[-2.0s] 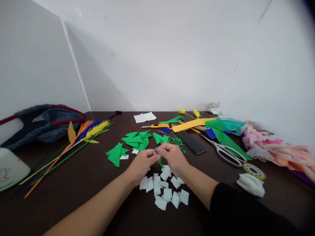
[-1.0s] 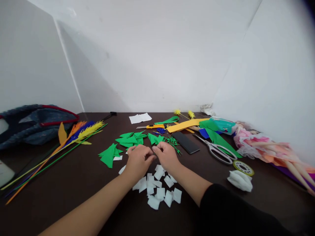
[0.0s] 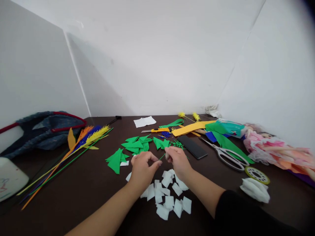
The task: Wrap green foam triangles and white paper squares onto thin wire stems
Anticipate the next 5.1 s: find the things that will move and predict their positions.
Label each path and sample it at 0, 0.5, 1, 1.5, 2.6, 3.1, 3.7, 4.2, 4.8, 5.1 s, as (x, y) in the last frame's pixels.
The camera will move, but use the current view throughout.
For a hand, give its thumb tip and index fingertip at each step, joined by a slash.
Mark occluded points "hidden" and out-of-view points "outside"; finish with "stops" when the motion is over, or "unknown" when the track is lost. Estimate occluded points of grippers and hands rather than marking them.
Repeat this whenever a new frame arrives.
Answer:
green foam triangle twisted into a thin bud: (162, 157) (159, 160) (158, 161) (164, 161) (159, 161) (158, 160) (158, 163) (162, 167) (162, 162) (160, 162)
left hand: (159, 161)/(157, 164) (159, 161)/(157, 164) (156, 163)/(157, 164) (164, 158)/(169, 168) (158, 165)/(155, 167) (157, 163)/(153, 165) (159, 163)/(156, 167) (163, 158)/(166, 167) (164, 163)/(156, 166) (162, 165)/(156, 168)
right hand: (165, 148)/(167, 158) (158, 155)/(160, 158) (157, 155)/(162, 160) (162, 154)/(167, 159) (160, 155)/(165, 162) (160, 154)/(158, 156) (157, 156)/(164, 162) (162, 155)/(166, 159) (160, 157)/(162, 161) (159, 155)/(165, 161)

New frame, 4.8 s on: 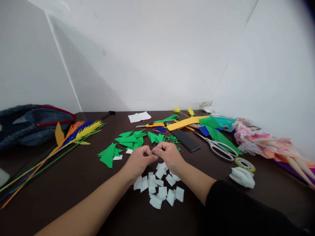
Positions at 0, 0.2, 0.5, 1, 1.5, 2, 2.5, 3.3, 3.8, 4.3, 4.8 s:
green foam triangle twisted into a thin bud: (155, 155) (153, 154) (154, 154) (152, 153) (152, 155) (146, 166) (149, 158) (154, 167) (156, 156) (154, 161) (152, 157)
left hand: (157, 156)/(149, 159) (155, 157)/(149, 161) (154, 157)/(150, 162) (154, 156)/(148, 160) (153, 159)/(149, 162) (152, 161)/(152, 166) (154, 162)/(148, 165) (158, 159)/(155, 165) (156, 157)/(155, 165) (156, 158)/(157, 166) (153, 160)/(155, 167)
right hand: (153, 150)/(155, 153) (153, 148)/(158, 154) (154, 147)/(162, 154) (155, 146)/(151, 148) (153, 148)/(161, 156) (150, 156)/(149, 156) (149, 152)/(157, 158) (154, 154)/(155, 156) (154, 149)/(161, 153) (153, 152)/(158, 156) (153, 152)/(153, 155)

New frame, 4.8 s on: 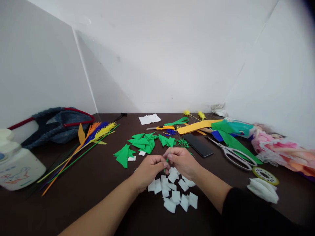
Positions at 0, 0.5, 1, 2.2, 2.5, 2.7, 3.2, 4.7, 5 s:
green foam triangle twisted into a thin bud: (167, 161) (169, 161) (172, 163) (168, 159) (166, 159) (166, 159) (166, 161) hidden (165, 152)
left hand: (167, 163)/(169, 170) (169, 165)/(171, 171) (172, 167)/(174, 175) (168, 162)/(166, 167) (165, 161)/(165, 166) (165, 162)/(164, 167) (166, 162)/(163, 167) (169, 160)/(166, 161) (164, 158)/(161, 162)
right hand: (168, 156)/(167, 158) (167, 154)/(167, 156) (166, 154)/(176, 159) (167, 152)/(173, 160) (166, 153)/(168, 157) (165, 152)/(173, 158) (165, 152)/(173, 159) (166, 154)/(173, 160) (174, 153)/(168, 147)

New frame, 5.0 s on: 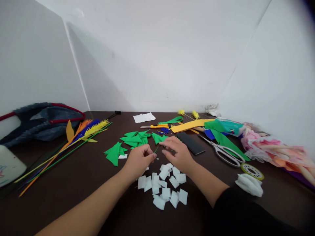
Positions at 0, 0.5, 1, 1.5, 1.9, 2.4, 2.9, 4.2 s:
green foam triangle twisted into a thin bud: (156, 149) (157, 155) hidden hidden hidden hidden (158, 159) hidden
left hand: (155, 155)/(152, 160) (158, 158)/(156, 161) (156, 158)/(156, 163) (159, 153)/(157, 160) (163, 155)/(164, 164) (162, 159)/(156, 162) (163, 160)/(156, 159) (159, 158)/(154, 161)
right hand: (165, 150)/(159, 144) (162, 155)/(158, 157) (161, 155)/(160, 160) (158, 154)/(153, 150) (159, 151)/(164, 155) (158, 152)/(164, 157) (159, 152)/(162, 156) (156, 153)/(156, 155)

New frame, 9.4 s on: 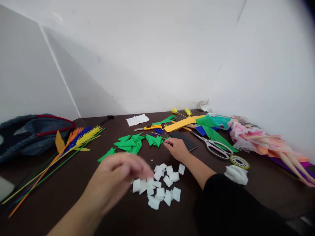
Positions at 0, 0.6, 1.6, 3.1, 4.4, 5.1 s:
left hand: (133, 162)/(140, 168) (136, 165)/(140, 165) (145, 160)/(146, 162) (144, 158)/(146, 160) (140, 157)/(142, 158) (147, 157)/(146, 156)
right hand: (165, 144)/(164, 146) (153, 160)/(150, 163) (149, 158)/(148, 159) (151, 157)/(149, 159) (149, 165)/(148, 164) (148, 155)/(150, 156)

